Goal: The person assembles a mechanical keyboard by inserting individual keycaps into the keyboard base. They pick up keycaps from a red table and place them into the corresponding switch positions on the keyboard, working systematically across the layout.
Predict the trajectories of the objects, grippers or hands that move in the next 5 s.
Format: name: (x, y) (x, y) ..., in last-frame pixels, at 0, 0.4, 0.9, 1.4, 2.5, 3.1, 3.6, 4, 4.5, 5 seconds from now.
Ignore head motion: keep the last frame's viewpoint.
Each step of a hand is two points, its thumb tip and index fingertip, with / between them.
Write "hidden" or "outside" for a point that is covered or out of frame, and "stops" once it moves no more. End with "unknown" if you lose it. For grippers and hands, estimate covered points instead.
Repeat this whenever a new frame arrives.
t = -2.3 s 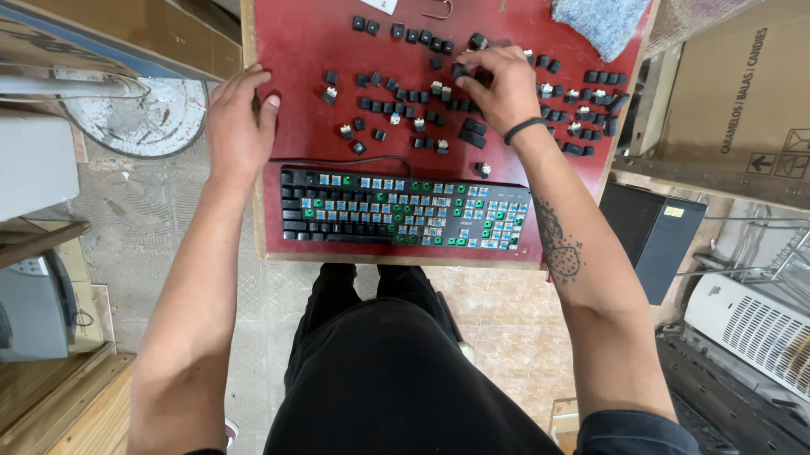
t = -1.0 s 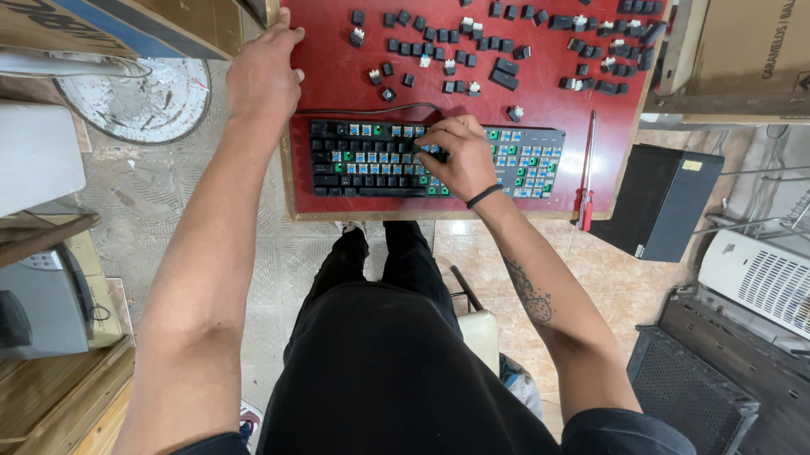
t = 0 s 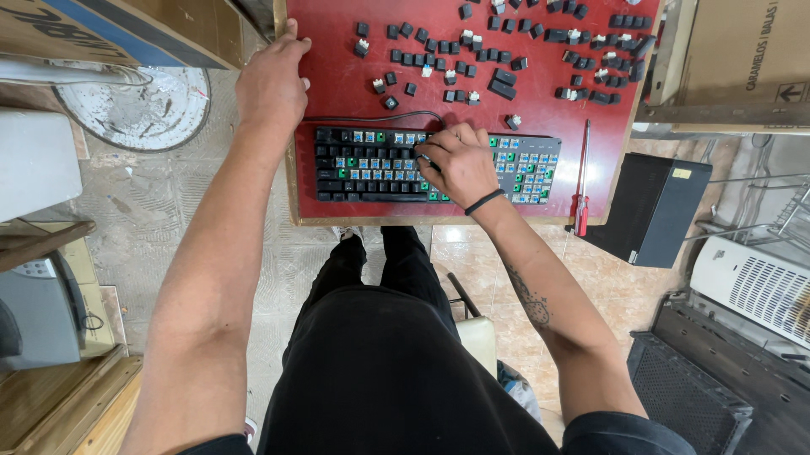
black keycap: (509, 24) (509, 24) (509, 24) (509, 24) (509, 24) (509, 24) (509, 24) (509, 24) (509, 24) (487, 32)
left hand: (299, 83)/(306, 37) (299, 85)/(306, 38) (297, 87)/(307, 42) (299, 86)/(306, 38) (364, 144)/(369, 128) (376, 165)/(374, 139) (331, 86)/(325, 69) (328, 88)/(324, 72) (315, 52)/(319, 30) (310, 58)/(321, 33)
right hand: (418, 154)/(418, 147) (419, 151)/(416, 154) (419, 152)/(418, 146) (417, 156)/(420, 160) (381, 197)/(393, 165) (419, 174)/(420, 150) (533, 123)/(531, 111) (527, 124)/(525, 112) (512, 72)/(511, 63) (491, 43)/(490, 30)

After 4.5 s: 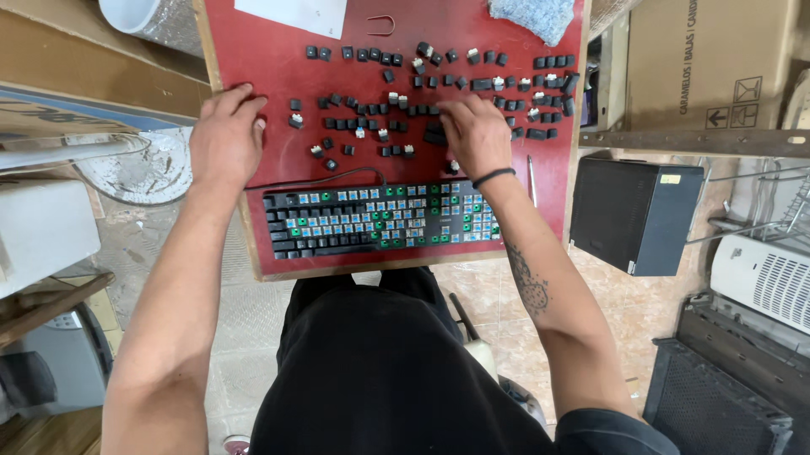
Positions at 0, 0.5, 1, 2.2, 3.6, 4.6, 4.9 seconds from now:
black keycap: (432, 81) (418, 83) (409, 89) (371, 204) (378, 194) stops
left hand: (260, 121)/(262, 101) (253, 129)/(262, 105) (285, 190)/(291, 176) (304, 224)/(298, 206) (307, 230)/(301, 206) (313, 190)/(312, 175) (322, 163)/(321, 154)
right hand: (446, 117)/(442, 109) (423, 92)/(419, 81) (415, 80)/(416, 88) (375, 210)/(372, 202) (402, 195)/(403, 187) (422, 184)/(420, 175) (444, 174)/(442, 167)

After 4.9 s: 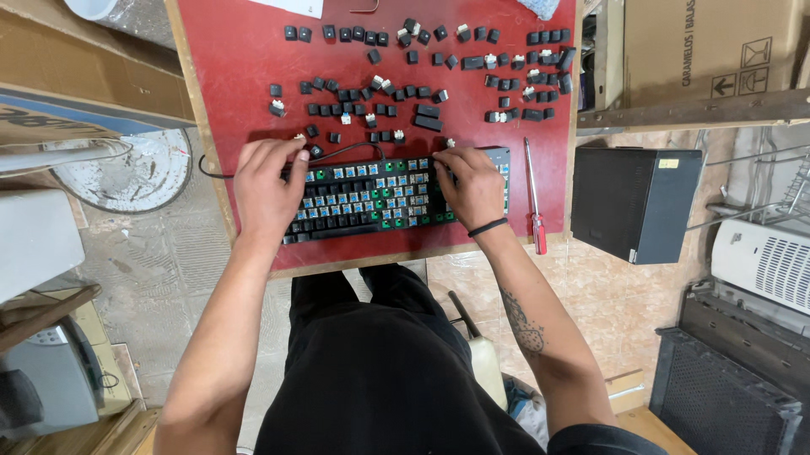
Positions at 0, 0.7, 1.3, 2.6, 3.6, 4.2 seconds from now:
left hand: (306, 153)/(305, 143) (341, 105)/(347, 90) (374, 86)/(380, 62) (336, 121)/(338, 107) (351, 183)/(347, 159) (299, 110)/(282, 86)
right hand: (437, 162)/(434, 155) (444, 166)/(439, 161) (444, 163)/(441, 159) (462, 139)/(457, 133) (464, 171)/(464, 161) (511, 164)/(515, 147)

